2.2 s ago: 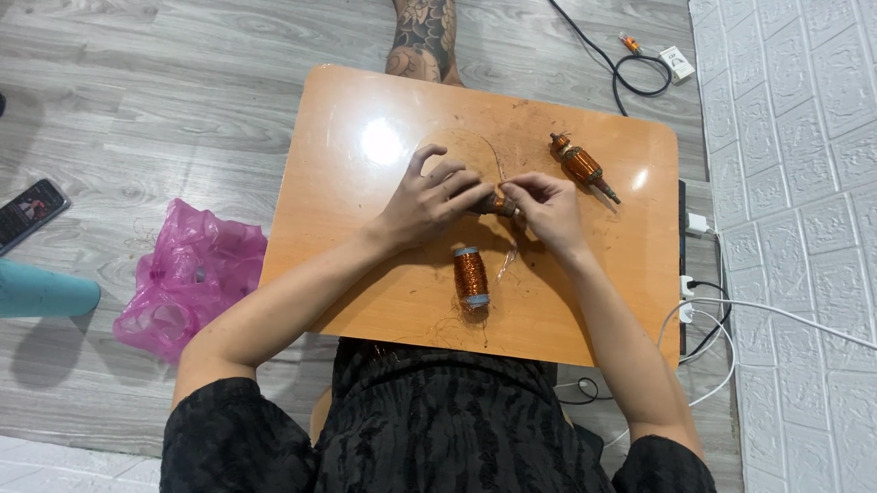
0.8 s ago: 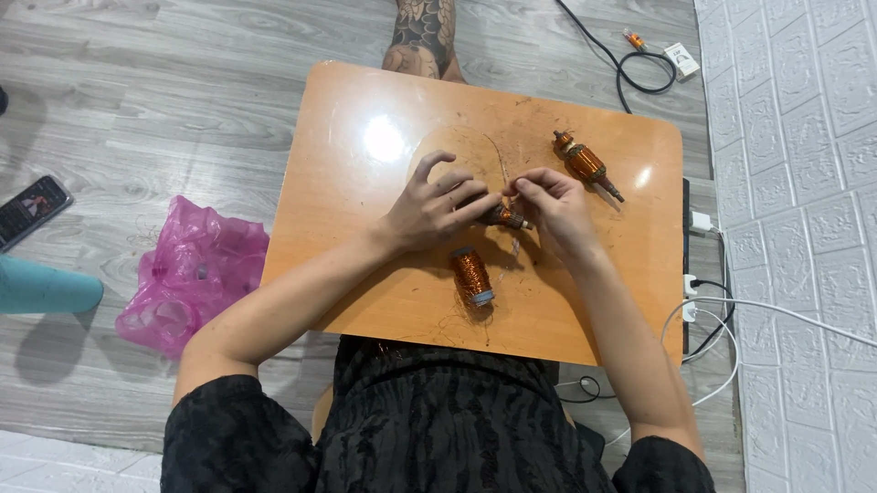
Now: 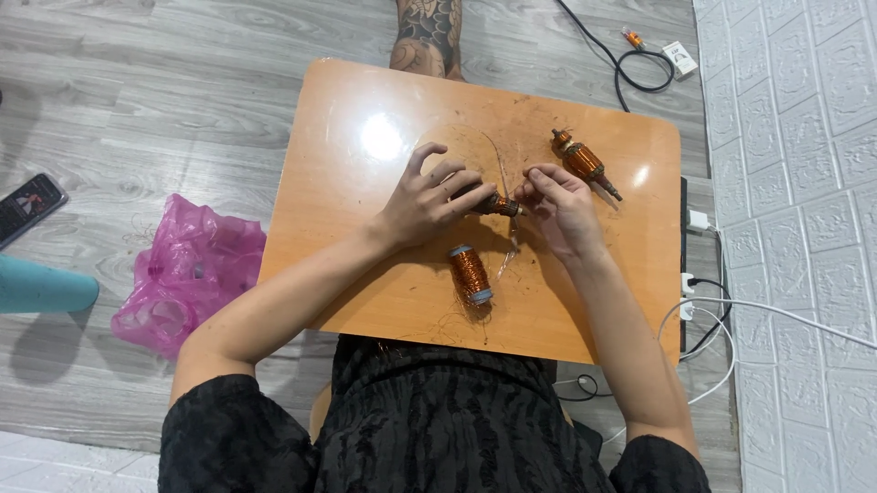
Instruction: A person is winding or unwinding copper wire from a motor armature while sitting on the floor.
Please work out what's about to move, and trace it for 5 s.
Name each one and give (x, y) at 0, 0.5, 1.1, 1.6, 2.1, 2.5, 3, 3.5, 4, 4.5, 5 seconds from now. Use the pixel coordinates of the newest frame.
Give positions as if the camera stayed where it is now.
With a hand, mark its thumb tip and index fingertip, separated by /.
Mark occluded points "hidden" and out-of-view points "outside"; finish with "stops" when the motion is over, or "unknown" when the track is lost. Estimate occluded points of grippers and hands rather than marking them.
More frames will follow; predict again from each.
dark motor armature with partial copper winding: (482, 200) (482, 202) (472, 180) (471, 181) (477, 198) (483, 205) (471, 185) (470, 181) (482, 206) (476, 193) (468, 182)
loose tangle of thin copper wire: (532, 208) (528, 213) (515, 217) (511, 221) (518, 227) (522, 224) (517, 227) (509, 228) (526, 225) (519, 224) (510, 225)
left hand: (487, 199)/(488, 185) (487, 198)/(490, 187) (465, 190)/(477, 159) (477, 189)/(474, 159) (483, 201)/(486, 175) (490, 196)/(488, 196) (480, 195)/(485, 173) (475, 185)/(475, 158) (483, 200)/(491, 190) (472, 195)/(484, 178) (470, 189)/(471, 160)
right hand: (537, 174)/(530, 173) (530, 175)/(523, 178) (493, 194)/(491, 187) (502, 197)/(495, 190) (504, 209)/(496, 199) (510, 193)/(507, 190) (498, 199)/(494, 193) (488, 205)/(486, 200) (513, 185)/(506, 189) (502, 196)/(499, 191) (492, 201)/(488, 194)

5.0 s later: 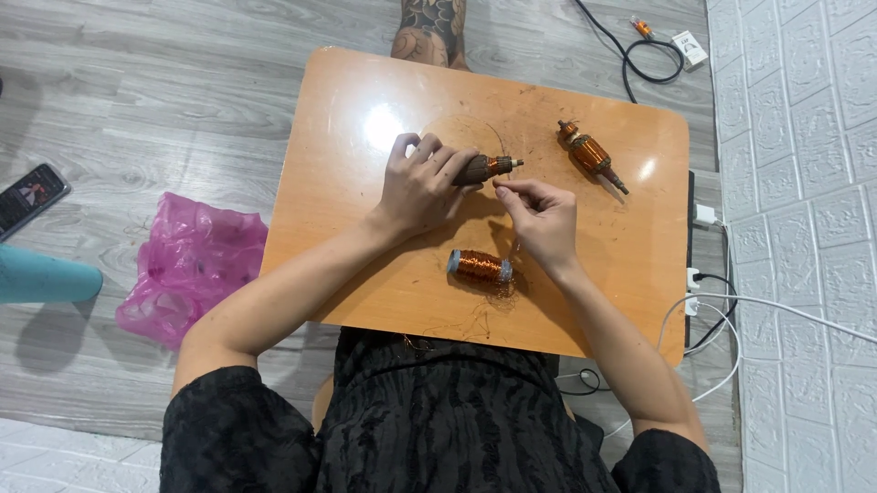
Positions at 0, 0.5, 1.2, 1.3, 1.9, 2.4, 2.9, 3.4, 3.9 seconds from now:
dark motor armature with partial copper winding: (473, 170) (483, 185) (475, 168) (477, 171) (480, 186) (477, 184) (475, 176) (470, 173) (459, 176)
loose tangle of thin copper wire: (515, 214) (523, 224) (516, 220) (517, 227) (529, 215) (531, 206) (522, 206) (519, 208) (510, 209)
left hand: (475, 177)/(476, 147) (489, 191)/(494, 160) (475, 173)/(481, 144) (478, 175)/(485, 148) (474, 172)/(490, 172) (475, 171)/(485, 168) (470, 183)/(476, 154) (477, 179)/(488, 160) (462, 157)/(481, 164)
right hand: (497, 190)/(493, 182) (515, 187)/(504, 180) (500, 194)/(487, 192) (505, 193)/(495, 194) (517, 178)/(511, 177) (504, 181)/(501, 180) (495, 190)/(491, 191) (499, 192)/(494, 192) (486, 223)/(493, 170)

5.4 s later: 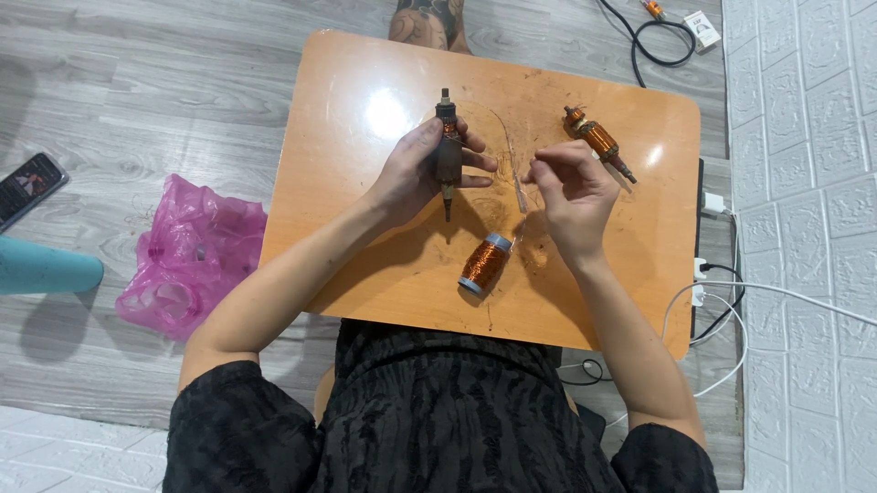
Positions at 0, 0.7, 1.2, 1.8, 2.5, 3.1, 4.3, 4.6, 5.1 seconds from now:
dark motor armature with partial copper winding: (448, 153) (433, 144) (442, 155) (439, 158) (435, 152) (438, 155) (454, 171) (459, 173) (461, 175)
loose tangle of thin copper wire: (504, 175) (486, 181) (485, 168) (478, 173) (478, 173) (480, 159) (493, 182) (496, 193) (495, 195)
left hand: (436, 119)/(466, 127) (416, 106)/(449, 114) (428, 121)/(459, 132) (426, 123)/(457, 135) (424, 118)/(453, 126) (425, 124)/(457, 130) (444, 134)/(474, 150) (453, 141)/(481, 154) (458, 148)/(484, 158)
right hand: (535, 158)/(537, 152) (508, 184)/(502, 182) (515, 167)/(508, 162) (517, 170)/(515, 159) (575, 161)/(580, 170) (548, 166)/(559, 203) (495, 185)/(505, 182) (503, 179)/(510, 179) (497, 187)/(518, 192)

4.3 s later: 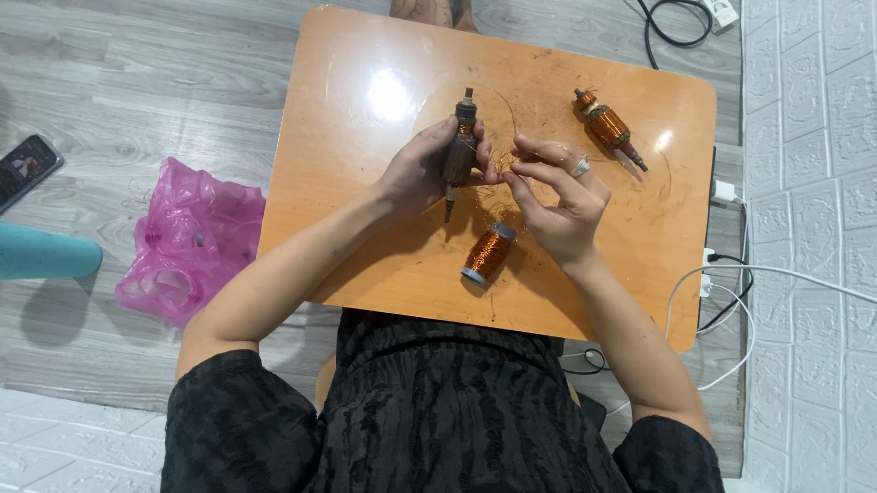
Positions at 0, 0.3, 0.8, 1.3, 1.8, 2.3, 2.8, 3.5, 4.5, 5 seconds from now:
dark motor armature with partial copper winding: (459, 155) (465, 157) (467, 159) (460, 150) (462, 151) (468, 160) (468, 163) (465, 159) (474, 169) (475, 173)
loose tangle of thin copper wire: (500, 167) (503, 179) (502, 181) (505, 162) (502, 161) (511, 162) (514, 166) (511, 170) (527, 211) (528, 201)
left hand: (449, 114)/(481, 132) (458, 123)/(488, 136) (464, 130)/(491, 140) (456, 124)/(483, 131) (462, 137)/(487, 135) (467, 138)/(495, 145) (472, 142)/(496, 147) (464, 129)/(485, 135) (477, 151)/(497, 152) (495, 173)/(504, 168)
right hand: (503, 170)/(513, 168) (511, 164)/(519, 164) (504, 172)/(527, 178) (522, 158)/(529, 163) (520, 157)/(534, 160) (512, 160)/(525, 162) (514, 166)/(538, 155) (520, 165)/(549, 135) (533, 151)/(561, 157) (521, 156)/(551, 161)

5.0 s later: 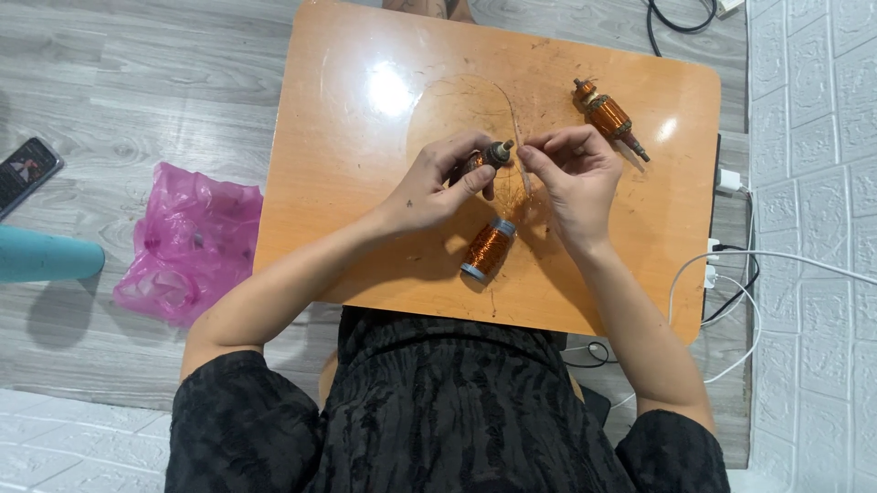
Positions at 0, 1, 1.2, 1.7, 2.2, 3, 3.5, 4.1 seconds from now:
dark motor armature with partial copper winding: (473, 164) (467, 153) (464, 150) (466, 151) (467, 177) (427, 111) (429, 139) (397, 17)
loose tangle of thin copper wire: (528, 192) (516, 177) (518, 181) (518, 181) (529, 176) (529, 196) (543, 179) (518, 187)
left hand: (493, 164)/(502, 159) (476, 142)/(494, 136) (472, 133)/(492, 130) (474, 136)/(492, 133) (492, 177)/(494, 172) (453, 85)/(453, 106) (447, 117)/(455, 135) outside/(433, 10)
right hand: (521, 146)/(551, 150) (475, 179)/(503, 138) (488, 171)/(507, 156) (499, 157)/(506, 151) (504, 166)/(507, 164) (499, 193)/(506, 188) (548, 130)/(548, 128) (492, 175)/(501, 156)

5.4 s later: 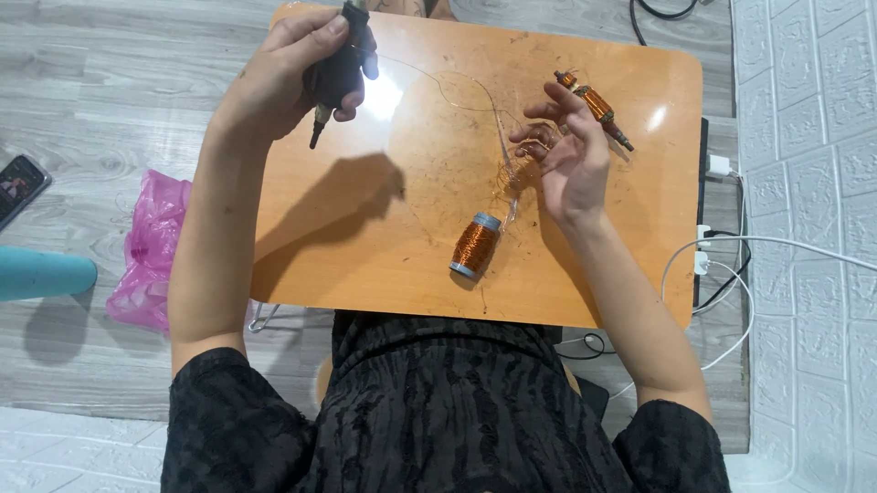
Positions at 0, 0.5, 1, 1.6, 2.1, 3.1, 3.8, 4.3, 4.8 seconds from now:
dark motor armature with partial copper winding: (337, 66) (345, 62) (335, 58) (359, 79) (431, 146) (438, 148) (436, 140) (445, 143) (439, 127)
loose tangle of thin copper wire: (528, 151) (522, 140) (493, 135) (506, 151) (500, 163) (508, 164) stops
left hand: (342, 27)/(364, 47) (324, 13)/(360, 24) (301, 20)/(340, 18) (328, 32)/(367, 40) (430, 117)/(459, 131) (448, 128)/(463, 132) (447, 119)/(459, 121) (470, 143)/(466, 130) (472, 133)/(458, 110)
right hand: (570, 121)/(548, 84) (546, 139)/(526, 105) (531, 126)/(536, 112) (542, 126)/(551, 120) (532, 133)/(536, 129) (537, 123)/(549, 114) (488, 173)/(503, 138) (491, 159)/(484, 156) (492, 160)/(484, 155)

